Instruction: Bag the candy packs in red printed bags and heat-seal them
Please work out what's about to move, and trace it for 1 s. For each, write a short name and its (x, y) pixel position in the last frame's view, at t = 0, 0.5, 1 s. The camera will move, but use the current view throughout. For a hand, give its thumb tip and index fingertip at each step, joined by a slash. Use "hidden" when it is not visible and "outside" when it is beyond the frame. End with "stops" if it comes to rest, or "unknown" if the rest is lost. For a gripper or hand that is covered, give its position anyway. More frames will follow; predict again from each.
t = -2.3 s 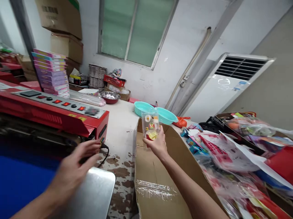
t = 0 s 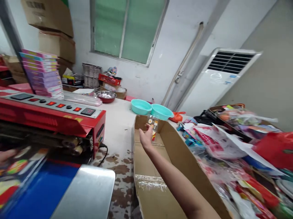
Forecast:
clear candy pack with red fries-carton print: (153, 128) (151, 126) (103, 153)
right hand: (140, 129)/(146, 124) (147, 134)/(160, 128) (91, 189)/(122, 136)

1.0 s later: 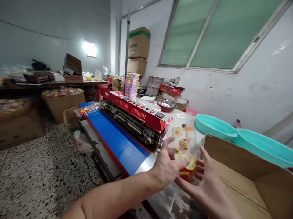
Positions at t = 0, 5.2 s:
left hand: (195, 159)/(175, 138) (163, 92)/(159, 99)

